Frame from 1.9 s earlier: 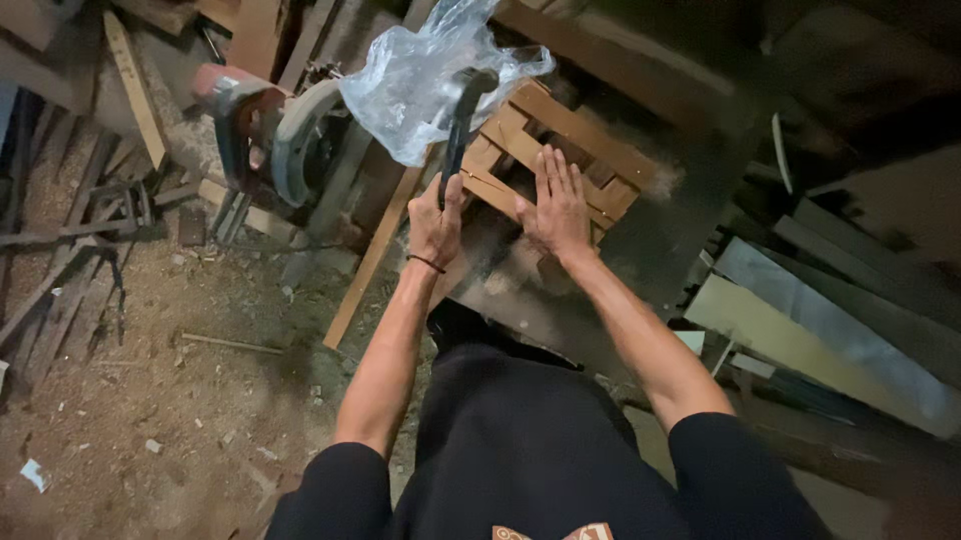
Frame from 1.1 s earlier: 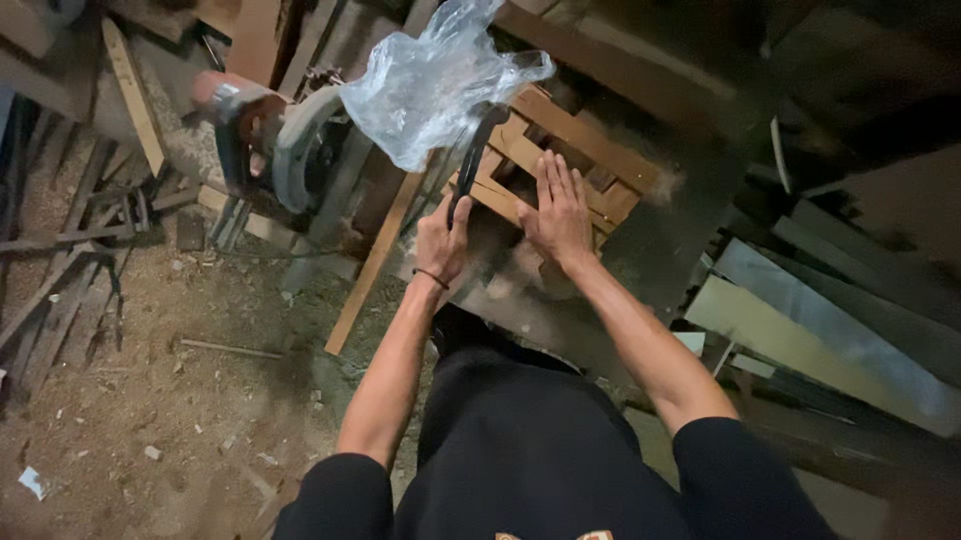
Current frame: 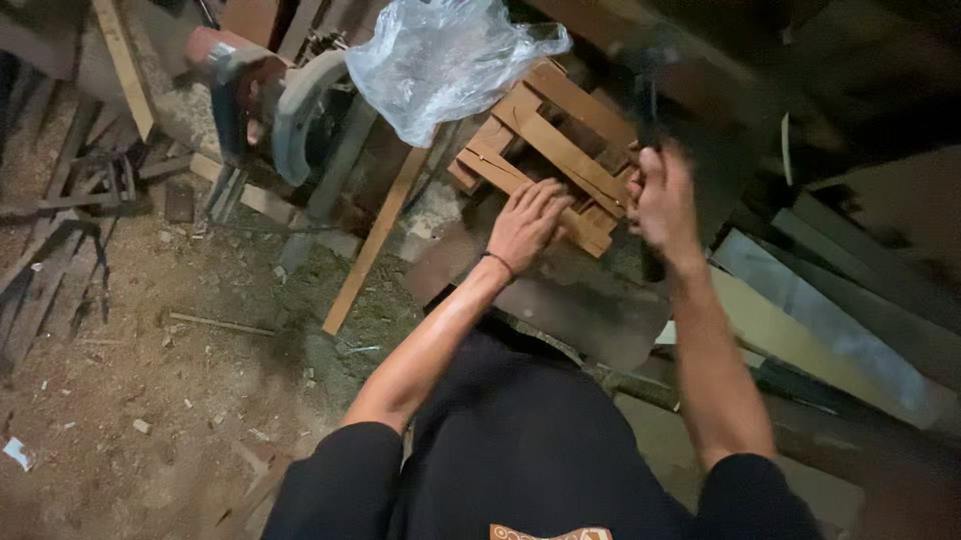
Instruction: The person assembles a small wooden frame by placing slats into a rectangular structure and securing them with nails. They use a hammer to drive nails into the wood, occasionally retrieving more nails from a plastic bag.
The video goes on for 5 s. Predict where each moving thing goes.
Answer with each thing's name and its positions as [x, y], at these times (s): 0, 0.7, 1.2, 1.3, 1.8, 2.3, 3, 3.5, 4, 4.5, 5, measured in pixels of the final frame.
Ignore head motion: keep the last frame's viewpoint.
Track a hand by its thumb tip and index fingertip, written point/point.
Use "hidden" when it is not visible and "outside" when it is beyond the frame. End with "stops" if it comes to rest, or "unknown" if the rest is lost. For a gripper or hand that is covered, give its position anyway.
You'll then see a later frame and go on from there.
claw hammer with black handle: [649, 143] [594, 138] [601, 122] [603, 136] [592, 118] [609, 105] [606, 121] [621, 110] [600, 144] [613, 122] [617, 121]
left hand: [562, 223]/[565, 191] [606, 206]/[581, 151] [604, 205]/[585, 152] stops
right hand: [639, 151]/[629, 159] [599, 159]/[618, 157] [605, 154]/[619, 153] [604, 154]/[619, 153] [601, 143]/[617, 146] [612, 138]/[624, 136] [602, 146]/[619, 142] [616, 145]/[631, 146] [608, 157]/[626, 156] [612, 146]/[627, 143] [620, 150]/[634, 132]

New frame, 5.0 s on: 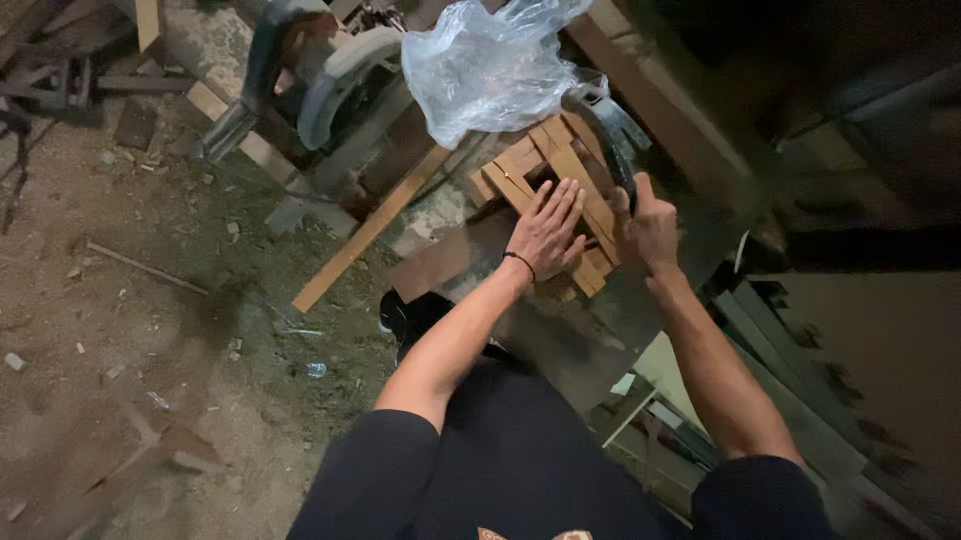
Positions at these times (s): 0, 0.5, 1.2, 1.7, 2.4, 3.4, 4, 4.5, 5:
claw hammer with black handle: [619, 162] [603, 168] [573, 189] [544, 199] [529, 189] [515, 185] [539, 216] [573, 206] [551, 208]
left hand: [585, 235]/[582, 186] [581, 232]/[579, 186] [485, 157]/[471, 135] [474, 164]/[466, 162] [474, 165]/[480, 145] [471, 171]/[474, 155] [475, 168]/[478, 151] [476, 172]/[478, 157] [481, 151]/[478, 157]
right hand: [614, 191]/[630, 177] [603, 192]/[620, 195] [556, 212]/[564, 225] [514, 227]/[516, 236] [493, 212]/[505, 221] [485, 216]/[490, 229] [494, 241]/[492, 253] [559, 213]/[566, 218] [535, 216]/[536, 188]

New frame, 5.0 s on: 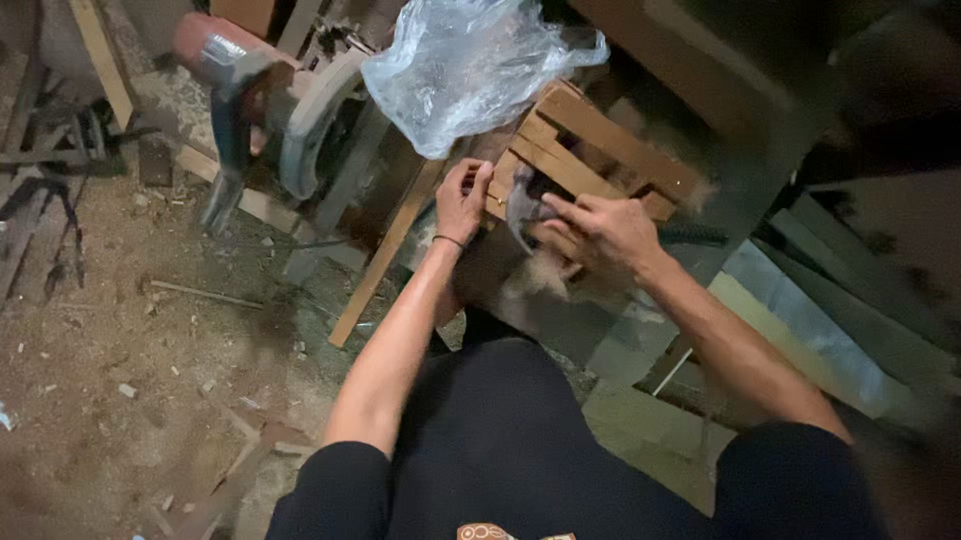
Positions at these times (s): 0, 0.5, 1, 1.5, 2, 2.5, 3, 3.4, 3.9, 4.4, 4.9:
claw hammer with black handle: [568, 214] [588, 203] [597, 204] [643, 181] [559, 219] [533, 220] [551, 247] [558, 212] [582, 176] [594, 171] [604, 169]
left hand: [487, 164]/[486, 167] [506, 185]/[502, 178] [509, 185]/[505, 181] [508, 187]/[504, 181] [481, 174]/[494, 134] [481, 178]/[490, 140] [479, 165]/[494, 125] [511, 165]/[508, 115] [525, 164]/[524, 116] [532, 166]/[530, 123] [539, 170]/[533, 123]
right hand: [553, 226]/[548, 196] [570, 221]/[567, 198] [584, 224]/[575, 206] [626, 190]/[623, 182] [573, 188]/[551, 201] [553, 190]/[531, 197] [556, 218]/[544, 223] [549, 221]/[564, 195] [572, 193]/[584, 174] [582, 195]/[584, 179] [599, 184]/[601, 162]

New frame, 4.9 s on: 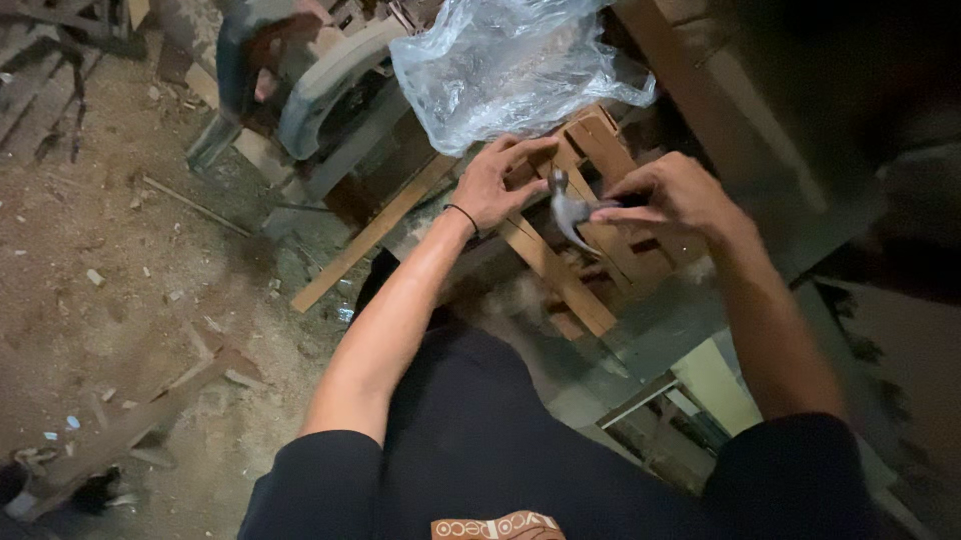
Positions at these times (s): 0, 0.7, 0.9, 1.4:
claw hammer with black handle: [610, 207] [565, 239] [530, 233] [529, 255]
left hand: [547, 188]/[554, 138] [538, 155]/[550, 128] [529, 157]/[543, 129] [523, 156]/[541, 133]
right hand: [599, 221]/[609, 199] [594, 214]/[563, 230] [564, 209]/[530, 221] [574, 239]/[539, 241]

